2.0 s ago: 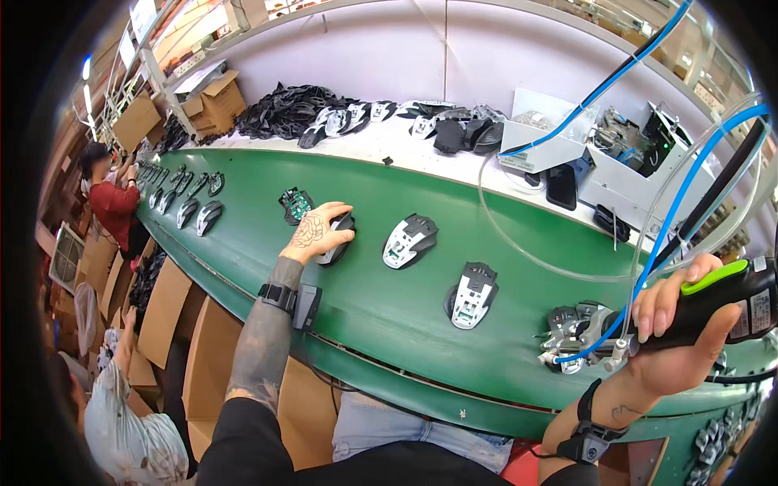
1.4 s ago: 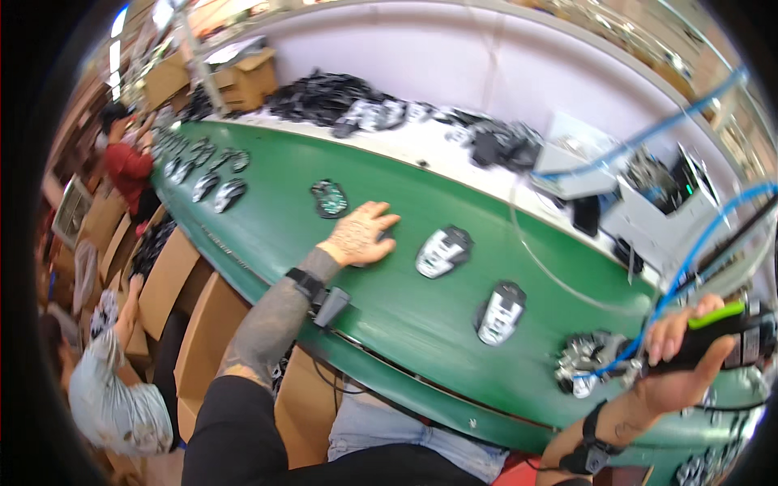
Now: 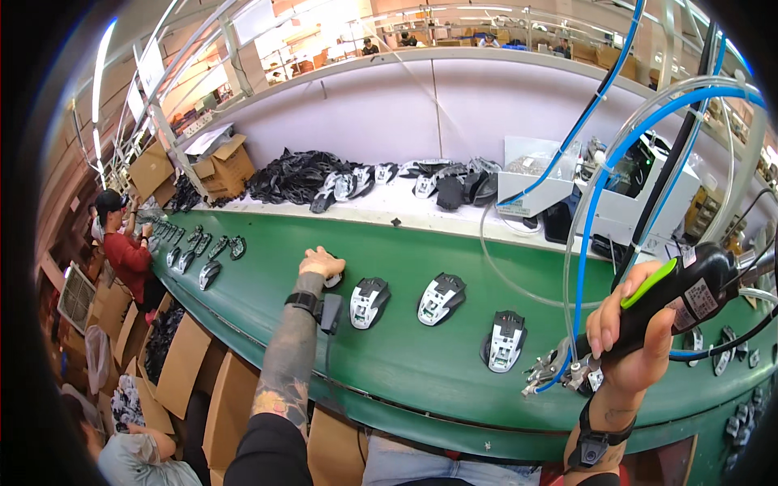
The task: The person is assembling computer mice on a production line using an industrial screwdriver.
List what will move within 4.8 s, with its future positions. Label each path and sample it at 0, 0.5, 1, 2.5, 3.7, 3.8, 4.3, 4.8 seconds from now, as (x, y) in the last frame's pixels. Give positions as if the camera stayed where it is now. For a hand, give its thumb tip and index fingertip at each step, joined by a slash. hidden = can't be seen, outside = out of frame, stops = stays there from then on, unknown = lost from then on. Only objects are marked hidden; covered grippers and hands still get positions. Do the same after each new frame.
black and green industrial screwdriver: (638, 313) (618, 311) (611, 314) (665, 314) (630, 312) stops
black and silver mouse: (504, 340) (504, 340) (504, 340) (472, 305) (483, 328) (482, 329) (479, 329) (491, 338)
black and silver mouse: (441, 298) (441, 298) (441, 298) (418, 296) (359, 284) stops
black and silver mouse: (329, 272) (326, 273) (334, 281) (300, 290) stops
left hand: (338, 262)/(318, 250) (336, 264)/(311, 245) (346, 277)/(325, 255) (496, 321)/(487, 285) (479, 312)/(501, 299) (479, 312)/(501, 299) (478, 312)/(502, 298) (491, 322)/(512, 312)
right hand: (675, 313)/(633, 287) (677, 310)/(627, 280) (671, 310)/(625, 281) (713, 290)/(681, 280) (719, 325)/(669, 261) (719, 327)/(670, 262) (718, 330)/(666, 267) (720, 332)/(669, 261)

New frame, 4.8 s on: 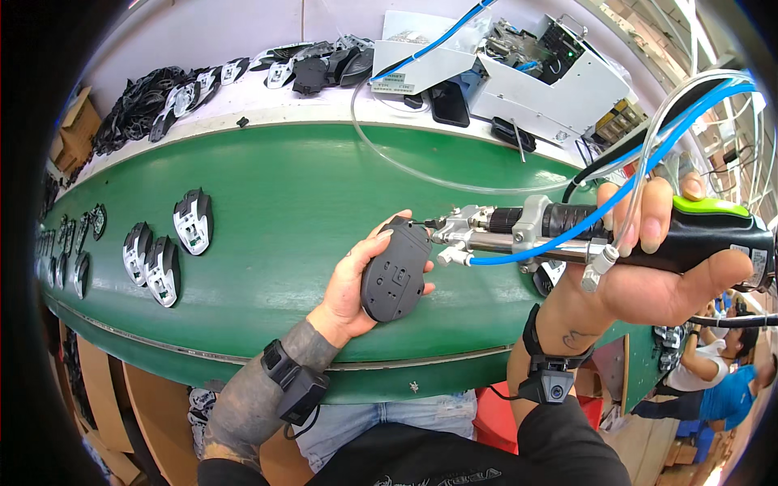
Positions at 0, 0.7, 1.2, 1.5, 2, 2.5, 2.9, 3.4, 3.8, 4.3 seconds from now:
black and green industrial screwdriver: (620, 231) (623, 234) (583, 270) (567, 278) (584, 291) (628, 270) (724, 219) (663, 255) (617, 232) (613, 234)
black and silver mouse: (395, 270) (353, 242) (305, 239) (297, 247) (323, 246) (371, 240) (428, 238) stops
black and silver mouse: (192, 221) (192, 221) (192, 221) (192, 221) (192, 221) (192, 221) (223, 200) (398, 254) (358, 259) (361, 260)
left hand: (385, 234)/(411, 216) (369, 214)/(367, 188) (324, 203)/(345, 177) (321, 208)/(344, 179) (335, 210)/(351, 186) (371, 211)/(372, 192) (228, 196)/(208, 179) (382, 214)/(402, 196) (351, 212)/(382, 193) (355, 216)/(384, 195)
right hand: (743, 286)/(694, 176) (745, 291)/(708, 180) (750, 319)/(690, 205) (741, 335)/(677, 215) (755, 345)/(707, 204) (711, 341)/(668, 231) (744, 232)/(674, 182) (762, 308)/(731, 206) (749, 296)/(703, 176) (749, 305)/(705, 185)

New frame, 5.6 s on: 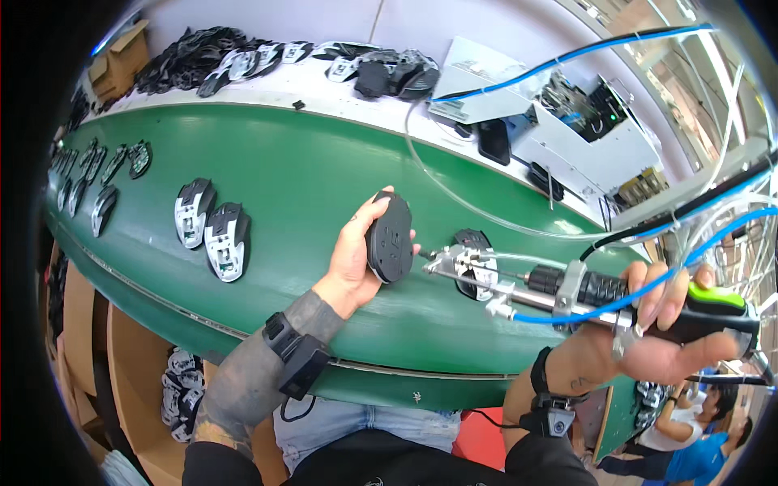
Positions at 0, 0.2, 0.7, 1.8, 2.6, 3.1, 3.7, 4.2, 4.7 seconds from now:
black and green industrial screwdriver: (626, 298) (600, 299) (601, 302) (624, 319) (643, 284) (633, 272) (648, 286) (654, 295) (635, 284)
black and silver mouse: (389, 237) (380, 236) (377, 234) (463, 287) stops
black and silver mouse: (226, 242) (226, 242) (226, 242) (227, 253) (434, 248) (437, 263) (400, 252) (411, 260) (424, 279)
left hand: (384, 201)/(395, 189) (373, 200)/(390, 183) (373, 201)/(382, 186) (307, 229)/(280, 212) (403, 209)/(427, 196) (413, 229)/(437, 211) (399, 219)/(412, 207) (408, 227)/(424, 214) (427, 248)/(451, 229)
right hand: (728, 358)/(706, 275) (718, 344)/(680, 258) (721, 359)/(686, 264) (729, 330)/(681, 250) (730, 337)/(704, 252) (725, 331)/(699, 243) (738, 343)/(717, 263) (742, 355)/(723, 275) (736, 349)/(714, 264)

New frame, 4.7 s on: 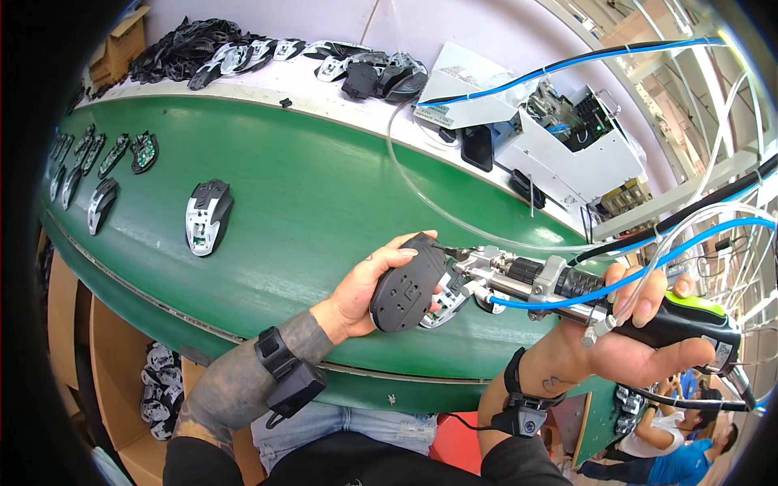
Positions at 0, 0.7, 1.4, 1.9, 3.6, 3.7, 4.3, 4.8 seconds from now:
black and green industrial screwdriver: (608, 296) (582, 311) (585, 333) (577, 338) (606, 280) (611, 281) (619, 284) (610, 290)
black and silver mouse: (407, 283) (366, 237) (378, 252) (385, 258) (465, 281) stops
black and silver mouse: (208, 217) (208, 217) (208, 217) (208, 217) (425, 272) (427, 270) (433, 281) (398, 259)
left hand: (411, 253)/(435, 236) (359, 204)/(378, 180) (373, 221)/(384, 200) (380, 231)/(392, 210) (380, 230)/(411, 216) (381, 229)/(411, 214) (393, 239)/(419, 232) (383, 225)/(395, 213)
right hand: (707, 362)/(687, 282) (706, 371)/(669, 275) (713, 403)/(695, 293) (711, 400)/(672, 294) (721, 353)/(701, 247) (725, 354)/(704, 245) (715, 339)/(685, 249) (713, 351)/(694, 260)

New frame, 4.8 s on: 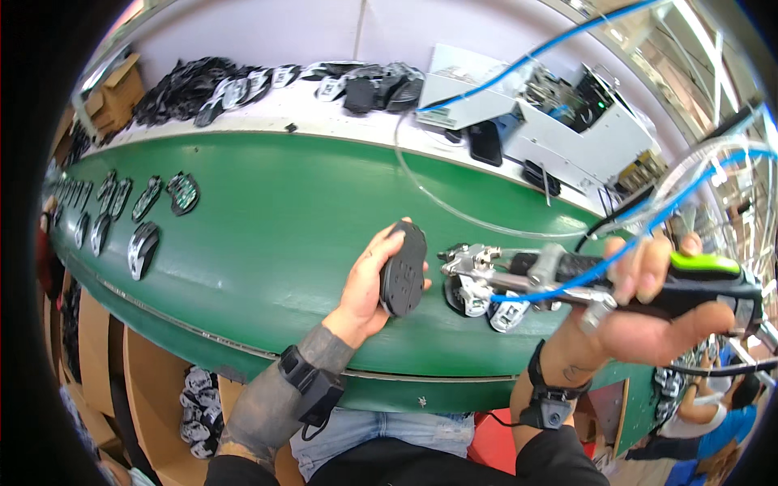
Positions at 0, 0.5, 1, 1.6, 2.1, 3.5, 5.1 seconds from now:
black and green industrial screwdriver: (614, 277) (580, 323) (581, 328) (590, 305) (586, 306) (654, 302) (483, 273)
black and silver mouse: (404, 269) (386, 256) (390, 259) (370, 242) (377, 250) (412, 274) (412, 274)
black and silver mouse shell: (142, 249) (142, 249) (142, 249) (142, 249) (142, 249) (199, 191) (260, 206)
left hand: (399, 235)/(410, 222) (381, 235)/(392, 209) (387, 241)/(398, 214) (369, 219)/(370, 200) (368, 228)/(380, 202) (202, 173)/(181, 163) (225, 404)/(197, 389)
right hand: (726, 334)/(697, 237) (720, 383)/(687, 273) (718, 387)/(685, 282) (736, 356)/(691, 248) (726, 360)/(678, 253) (689, 303)/(656, 204) (655, 174)/(621, 144)

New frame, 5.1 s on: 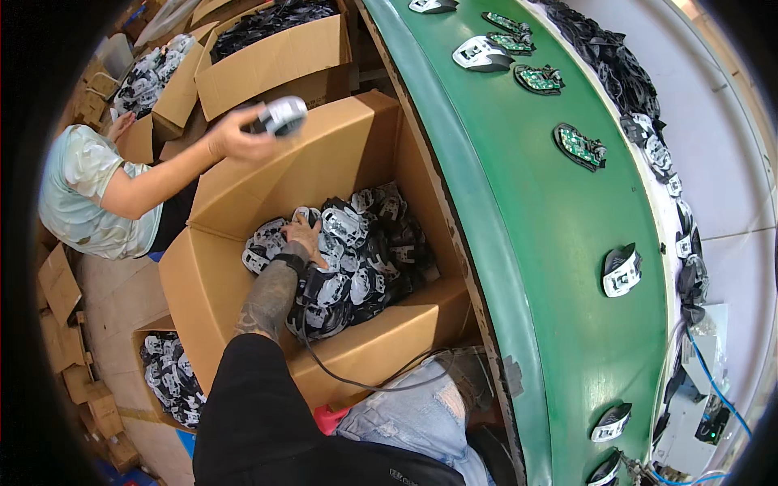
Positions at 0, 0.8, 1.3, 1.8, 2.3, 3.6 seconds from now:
black and green industrial screwdriver: (635, 469) (643, 478) outside outside outside outside
black and silver mouse shell: hidden hidden (341, 216) (318, 223) (541, 123) (577, 166)
left hand: (326, 269)/(315, 222) (344, 246)/(350, 213) (344, 242)/(342, 233) (341, 225)/(340, 207) (554, 209)/(576, 170) (561, 131)/(553, 97)

